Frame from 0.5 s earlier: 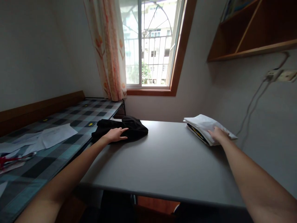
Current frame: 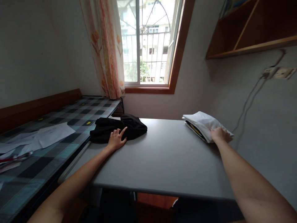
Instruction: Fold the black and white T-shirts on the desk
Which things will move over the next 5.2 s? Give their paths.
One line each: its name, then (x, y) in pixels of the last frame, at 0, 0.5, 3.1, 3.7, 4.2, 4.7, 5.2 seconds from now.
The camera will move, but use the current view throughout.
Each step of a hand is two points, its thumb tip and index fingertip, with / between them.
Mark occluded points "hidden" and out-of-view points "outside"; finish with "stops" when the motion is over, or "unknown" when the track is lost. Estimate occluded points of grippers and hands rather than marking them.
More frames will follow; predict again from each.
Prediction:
white T-shirt: (206, 125) (205, 123) (123, 125) (129, 130) stops
black T-shirt: hidden hidden (205, 126) (208, 126) (181, 123) (122, 94) (124, 119)
left hand: (126, 138)/(126, 127) (126, 137)/(126, 127) (126, 136)/(126, 123) (125, 128)/(124, 119) (159, 123)/(155, 100) (111, 90)/(112, 82) (127, 131)/(127, 119)
right hand: (211, 128)/(212, 130) (219, 114)/(218, 114) (208, 131)/(212, 131) (226, 122)/(225, 119) (169, 86)/(170, 87) (192, 110)/(192, 110) (204, 131)/(208, 131)

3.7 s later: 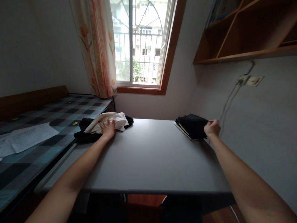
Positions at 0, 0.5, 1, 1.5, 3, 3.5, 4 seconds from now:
black T-shirt: (194, 126) (168, 125) (111, 93) (114, 120) (111, 124) hidden hidden
black T-shirt with yellow and white print: (185, 131) (185, 131) (185, 131) (190, 127) (131, 103) (115, 117) (123, 119)
left hand: (116, 128)/(115, 119) (149, 123)/(146, 101) (100, 89)/(102, 81) (117, 132)/(117, 120) (120, 83)/(118, 73) (116, 124)/(116, 115) (116, 128)/(117, 116)
right hand: (209, 122)/(208, 119) (158, 88)/(159, 89) (180, 111)/(181, 111) (191, 131)/(194, 130) (182, 99)/(181, 98) (193, 134)/(195, 133) (201, 136)/(199, 135)

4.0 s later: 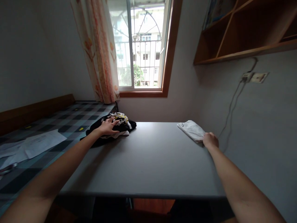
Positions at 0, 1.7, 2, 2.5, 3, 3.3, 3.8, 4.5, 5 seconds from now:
white T-shirt: (193, 131) (127, 94) (113, 101) (115, 126) (112, 124) stops
left hand: (119, 132)/(119, 121) (115, 79)/(116, 76) (116, 111)/(114, 108) (119, 119)/(119, 115) (144, 141)/(144, 137) (145, 146)/(142, 136) unknown
right hand: (205, 137)/(203, 136) (168, 106)/(173, 108) (167, 120)/(170, 121) (169, 134)/(168, 135) (174, 138)/(175, 141) (173, 140)/(174, 139) (167, 143)/(170, 136) (167, 142)/(170, 136) unknown

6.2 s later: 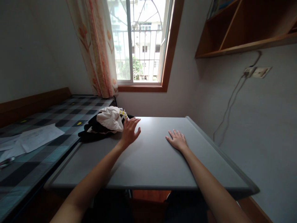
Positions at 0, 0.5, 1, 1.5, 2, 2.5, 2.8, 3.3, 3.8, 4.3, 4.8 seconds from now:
white T-shirt: (111, 118) (111, 117) (127, 129) (142, 142) (143, 144) (161, 141) (155, 140) (152, 114) (167, 143) (164, 143) (171, 155)
left hand: (138, 127)/(139, 119) (106, 111)/(105, 111) unknown

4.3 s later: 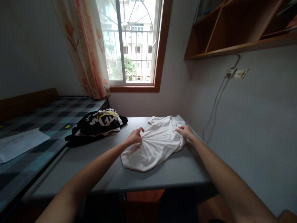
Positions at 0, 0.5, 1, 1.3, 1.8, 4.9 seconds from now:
white T-shirt: (155, 142) (162, 154) (162, 156) (162, 156) (147, 160) (158, 154)
left hand: (139, 140)/(144, 134) (132, 164)/(136, 165) (141, 138)/(141, 136) (133, 133)/(134, 136) (109, 140)/(105, 141) (125, 123)/(126, 123)
right hand: (177, 130)/(178, 130) (199, 142)/(200, 142) (179, 138)/(182, 136) (182, 140)/(182, 138) (207, 139)/(208, 140) (178, 124)/(181, 124)

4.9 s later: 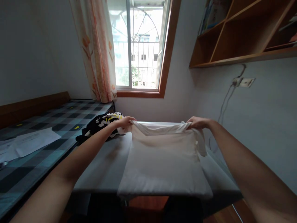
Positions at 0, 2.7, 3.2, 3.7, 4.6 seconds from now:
white T-shirt: (163, 158) (168, 161) stops
left hand: (132, 126)/(133, 126) (139, 124)/(139, 124) (137, 127)/(141, 125) (136, 133)/(137, 129) (134, 132)/(134, 132)
right hand: (184, 130)/(186, 129) (176, 135)/(176, 135) (170, 138)/(170, 135) stops

